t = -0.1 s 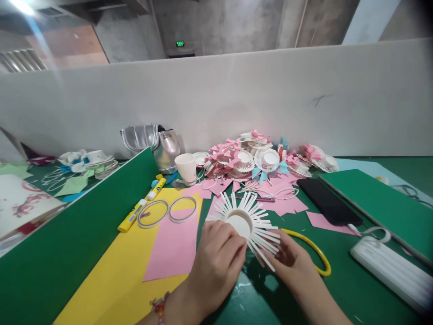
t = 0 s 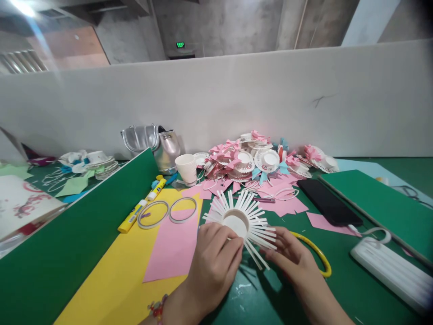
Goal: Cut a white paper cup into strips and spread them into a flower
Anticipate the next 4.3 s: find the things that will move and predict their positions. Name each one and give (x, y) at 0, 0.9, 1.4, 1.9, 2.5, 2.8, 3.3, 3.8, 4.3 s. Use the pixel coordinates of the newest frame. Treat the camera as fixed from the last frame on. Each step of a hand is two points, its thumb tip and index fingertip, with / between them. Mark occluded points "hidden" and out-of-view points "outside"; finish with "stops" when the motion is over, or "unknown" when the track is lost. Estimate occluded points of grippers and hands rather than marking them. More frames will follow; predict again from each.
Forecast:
white paper cup cut into strips: (237, 225) (253, 250) (246, 245) (243, 246) (249, 249) (252, 257) (245, 248) (241, 250) (251, 243)
left hand: (238, 242)/(246, 248) (249, 284)/(256, 282) (238, 264)/(253, 267) (250, 278)/(236, 228) (257, 286)/(237, 229) (259, 296)/(236, 228) (247, 274)/(242, 239) (251, 269)/(240, 240) (250, 279)/(249, 255)
right hand: (264, 246)/(264, 233) (250, 268)/(245, 223) (249, 267)/(247, 229) (245, 268)/(246, 230) (258, 268)/(255, 224) (265, 281)/(255, 228) (257, 275)/(255, 221) (229, 270)/(236, 213) (236, 251)/(244, 217)

